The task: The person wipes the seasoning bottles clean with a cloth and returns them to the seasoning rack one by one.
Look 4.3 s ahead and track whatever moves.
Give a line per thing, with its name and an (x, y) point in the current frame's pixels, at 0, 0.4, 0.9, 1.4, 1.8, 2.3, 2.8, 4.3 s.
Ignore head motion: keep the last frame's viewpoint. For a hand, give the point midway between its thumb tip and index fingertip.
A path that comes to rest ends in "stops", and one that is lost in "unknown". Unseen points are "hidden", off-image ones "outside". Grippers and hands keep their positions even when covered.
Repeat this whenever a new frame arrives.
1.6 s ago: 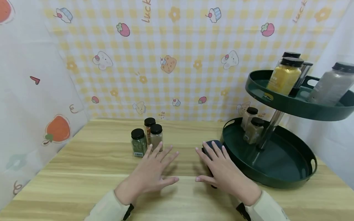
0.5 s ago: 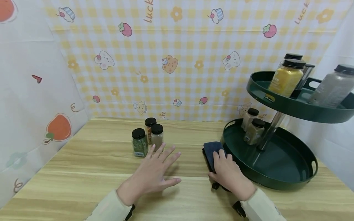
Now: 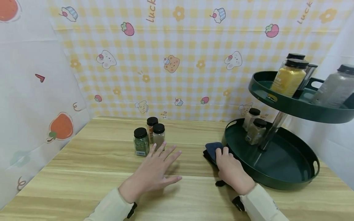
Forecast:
dark blue cloth: (213, 154) (214, 154) (214, 154) (213, 155) (213, 155) (214, 155) (220, 145) (214, 152)
beige seasoning bottle with black cap: (159, 136) (159, 136) (159, 136) (159, 136) (162, 137) (161, 137) (161, 137) (187, 155)
left hand: (179, 164) (178, 159) (162, 136) (161, 131) (162, 131) (160, 130) (159, 135) (186, 159)
right hand: (218, 163) (219, 160) (217, 162) (218, 161) (219, 161) (219, 161) (220, 142) (212, 142)

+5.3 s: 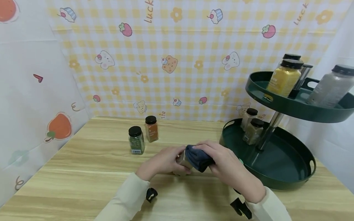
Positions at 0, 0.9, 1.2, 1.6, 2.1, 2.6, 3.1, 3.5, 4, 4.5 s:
right hand: (199, 155) (199, 155) (206, 151) (204, 152) (203, 155) (204, 152) (199, 156) (205, 151) (199, 156) (205, 153)

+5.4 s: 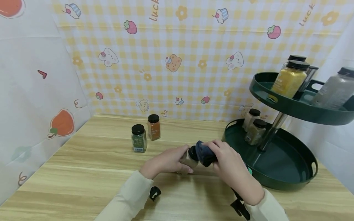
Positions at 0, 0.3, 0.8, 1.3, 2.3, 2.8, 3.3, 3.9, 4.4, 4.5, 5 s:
dark blue cloth: (206, 154) (206, 154) (203, 156) (203, 157) (204, 156) (204, 155) (203, 156) (207, 152) (201, 158) (201, 158) (205, 153)

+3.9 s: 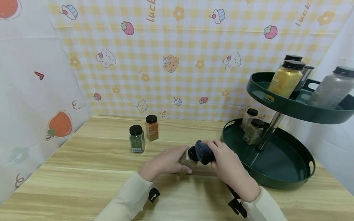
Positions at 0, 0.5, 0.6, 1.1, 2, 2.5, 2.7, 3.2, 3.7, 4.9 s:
dark blue cloth: (205, 152) (198, 158) (198, 158) (202, 153) (203, 153) (198, 158) (202, 154) (204, 153) (204, 154) (198, 162)
left hand: (187, 166) (188, 164) (189, 164) (187, 166) (187, 166) (188, 164) (187, 165) (186, 162) (185, 157) (188, 165)
right hand: (206, 153) (200, 156) (201, 156) (203, 154) (203, 153) (201, 158) (204, 155) (204, 152) (204, 154) (200, 161)

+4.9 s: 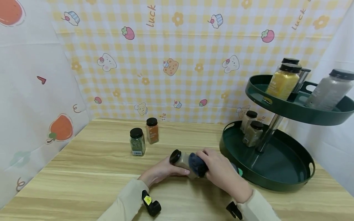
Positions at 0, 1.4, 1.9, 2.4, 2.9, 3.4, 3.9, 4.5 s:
dark blue cloth: (199, 165) (191, 166) (202, 162) (190, 166) (200, 163) (189, 168) (203, 165) (190, 168)
right hand: (200, 163) (193, 165) (203, 162) (193, 164) (202, 163) (192, 167) (204, 164) (191, 166)

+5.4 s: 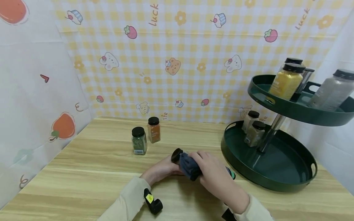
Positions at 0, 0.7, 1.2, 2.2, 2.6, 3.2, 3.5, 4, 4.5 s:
dark blue cloth: (190, 166) (197, 164) (197, 163) (198, 164) (198, 163) (200, 162) (198, 162) (195, 164) (194, 163)
beige seasoning bottle with black cap: (179, 159) (184, 161) (184, 161) (185, 162) (185, 161) (186, 162) (185, 161) stops
right hand: (193, 165) (199, 164) (199, 162) (200, 163) (201, 163) (203, 162) (200, 162) (197, 162) (197, 163)

